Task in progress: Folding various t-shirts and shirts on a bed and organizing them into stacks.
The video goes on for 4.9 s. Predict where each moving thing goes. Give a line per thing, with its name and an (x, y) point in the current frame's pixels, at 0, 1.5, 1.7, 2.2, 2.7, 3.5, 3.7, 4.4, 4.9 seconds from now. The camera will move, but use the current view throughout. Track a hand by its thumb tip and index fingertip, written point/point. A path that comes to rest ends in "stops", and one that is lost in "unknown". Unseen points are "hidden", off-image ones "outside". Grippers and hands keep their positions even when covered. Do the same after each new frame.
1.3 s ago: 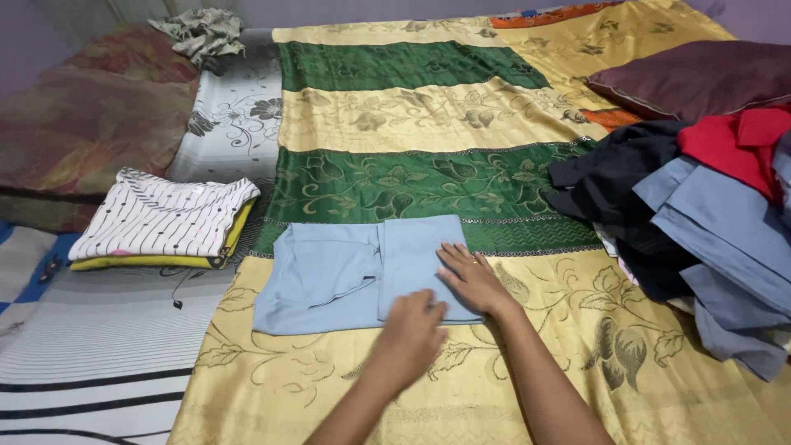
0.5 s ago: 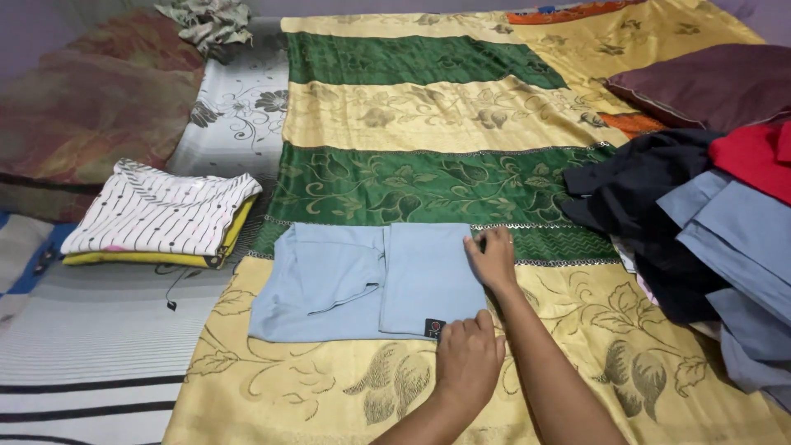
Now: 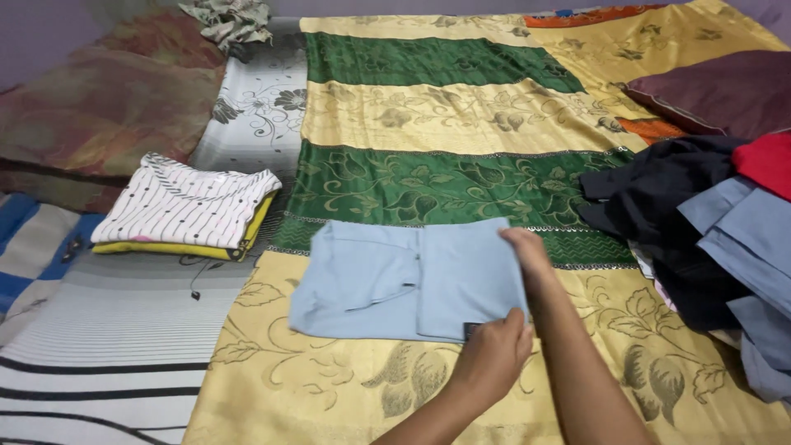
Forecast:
light blue Converse t-shirt: (414, 281) (382, 272) (380, 275) (365, 279) (362, 274) (415, 221) (403, 265) (402, 287) (407, 288)
left hand: (529, 329)/(517, 332) (291, 301)/(284, 318) (307, 275)/(289, 274) (369, 268)/(346, 251) (370, 273)/(343, 253) (370, 267)/(410, 252) (321, 278)/(362, 260) (321, 277)/(306, 265) (353, 259)/(330, 270)
right hand: (500, 232)/(498, 237) (349, 297)/(357, 256) (343, 309)/(356, 264) (366, 286)/(370, 253) (391, 265)/(412, 257) (413, 312)/(412, 287) (405, 348)/(400, 325) (454, 310)/(475, 313) (435, 321)/(455, 321)

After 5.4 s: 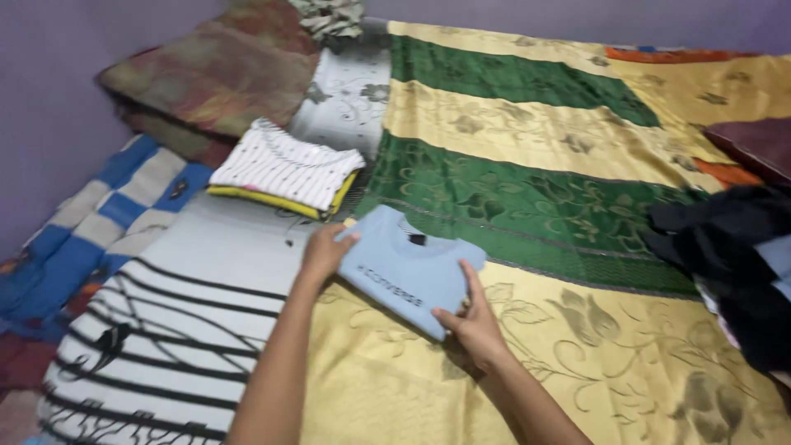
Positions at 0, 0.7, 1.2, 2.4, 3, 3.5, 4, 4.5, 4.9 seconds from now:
light blue Converse t-shirt: (408, 269) (241, 258) (268, 250) stops
white t-shirt with brown print: outside outside outside outside outside outside outside outside (670, 273)
left hand: (357, 237)/(347, 232) (174, 247)/(158, 253) (156, 235)/(143, 245) (597, 326)/(579, 286) (608, 331)/(601, 301) (601, 329)/(593, 302) (649, 272)/(645, 247) (728, 200)/(656, 90) (642, 142)/(635, 125)
right hand: (433, 314)/(460, 262) (284, 296)/(300, 245) (312, 295)/(315, 257) (628, 313)/(642, 301) outside unknown

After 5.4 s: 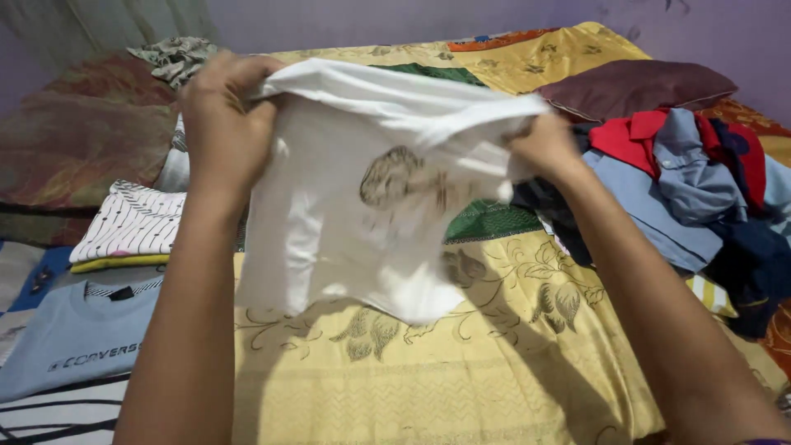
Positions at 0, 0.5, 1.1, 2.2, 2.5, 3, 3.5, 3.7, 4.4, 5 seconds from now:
white t-shirt with brown print: (377, 185) (353, 272) (349, 263) (346, 275) (330, 267) (346, 243) (366, 105) (365, 174) (381, 242) (382, 244)
left hand: (279, 102)/(287, 74) (246, 248)/(242, 236) (378, 293)/(373, 276) (313, 310)/(327, 292) (243, 297)/(254, 273) (220, 187)/(226, 181) (218, 55)/(222, 38) (247, 186)/(248, 173) (361, 308)/(355, 288) (355, 323)/(367, 305)
right hand: (510, 144)/(516, 132) (454, 320)/(432, 300) (450, 307)/(444, 297) (458, 288)/(454, 280) (507, 258)/(505, 253) (497, 164)/(486, 172) (549, 64)/(535, 62) (537, 168)/(531, 167) (425, 302)/(422, 279) (433, 304)/(411, 287)

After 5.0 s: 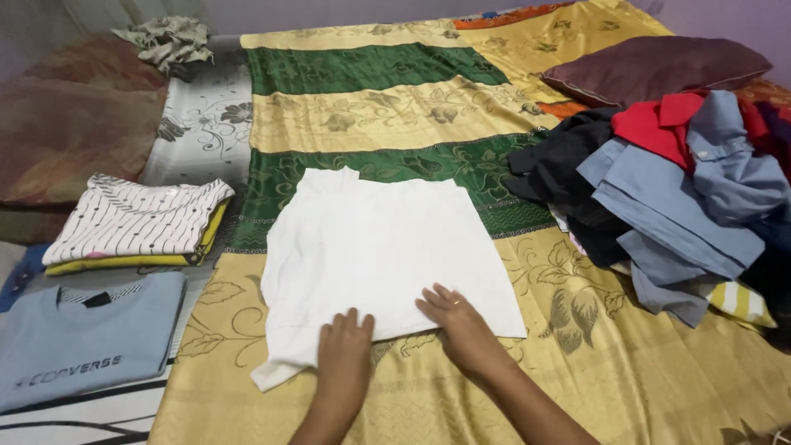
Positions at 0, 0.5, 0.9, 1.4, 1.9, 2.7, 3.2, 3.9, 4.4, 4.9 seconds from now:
left hand: (354, 342)/(367, 322) (317, 351)/(320, 348) (325, 402)/(322, 319) (294, 364)/(311, 344) (283, 328)/(297, 309) (288, 323)/(295, 317) (284, 260)/(282, 258) (289, 293)/(270, 282) (285, 298)/(271, 281) (304, 292)/(280, 270)
right hand: (440, 323)/(415, 303) (472, 324)/(438, 302) (512, 335)/(459, 300) (519, 327)/(481, 304) (503, 297)/(492, 288) (500, 280)/(498, 275) (493, 249)/(495, 247) (492, 258)/(501, 255) (493, 255)/(502, 250) (489, 261)/(499, 248)

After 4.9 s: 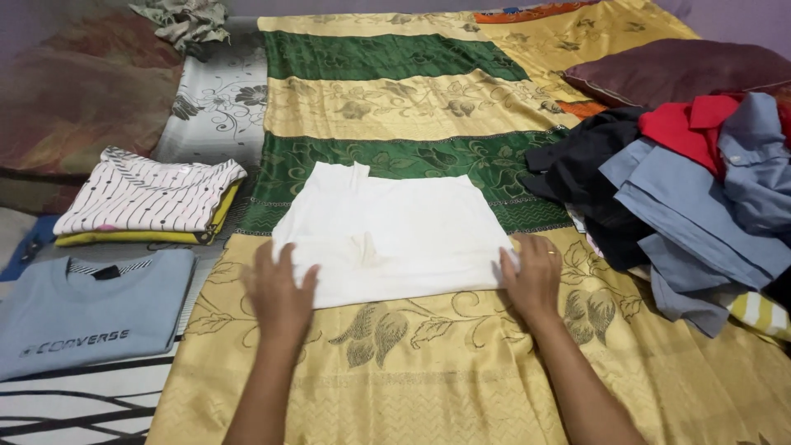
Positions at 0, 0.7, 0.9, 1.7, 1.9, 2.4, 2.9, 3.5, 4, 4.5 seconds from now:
white t-shirt with brown print: (389, 241) (390, 238) (390, 237) (385, 235) (387, 238) (388, 243) (384, 255) (387, 263) (386, 261) (382, 258)
left hand: (315, 273)/(291, 250) (342, 279)/(335, 260) (327, 280)/(313, 258) (317, 284)/(306, 260) (315, 290)/(301, 266) (285, 298)/(278, 287) (274, 307)/(270, 299) (270, 313)/(268, 307) (266, 312)/(260, 307) (332, 287)/(314, 265)
right hand: (501, 253)/(513, 240) (463, 278)/(470, 250) (463, 278)/(475, 250) (475, 276)/(484, 248) (478, 278)/(491, 252) (511, 274)/(522, 261) (519, 282)/(525, 286) (524, 301)/(533, 303) (527, 290)/(534, 292) (489, 276)/(495, 257)

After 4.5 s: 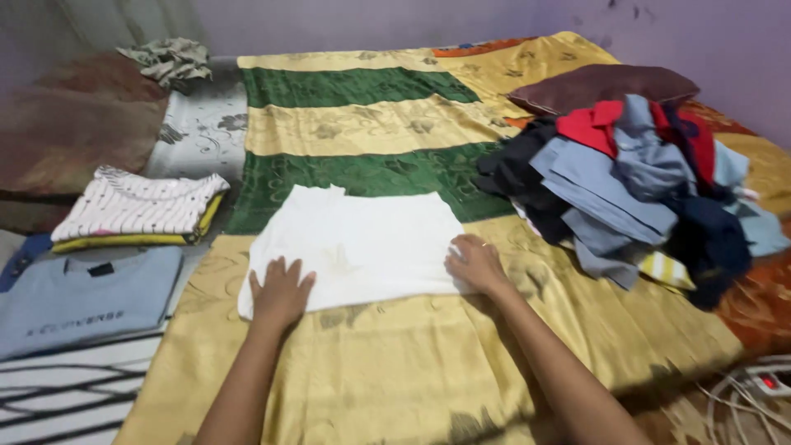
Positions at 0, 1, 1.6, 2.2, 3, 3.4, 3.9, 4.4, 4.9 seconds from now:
white t-shirt with brown print: (356, 248) (377, 256) (377, 241) (370, 252) (369, 257) (367, 261) (367, 265) (364, 263) (347, 262)
left hand: (312, 275)/(296, 259) (328, 197)/(322, 180) (321, 176)/(318, 169) (318, 242)/(320, 225) (329, 235)/(315, 222) (303, 237)/(286, 227) (412, 234)/(386, 209) (438, 243)/(419, 224) (362, 229)/(386, 232)
right hand: (449, 258)/(454, 243) (418, 192)/(421, 178) (428, 188)/(428, 180) (444, 223)/(442, 216) (428, 226)/(433, 208) (440, 224)/(452, 212) (455, 220)/(471, 235) (443, 218)/(438, 221) (389, 221)/(390, 211)

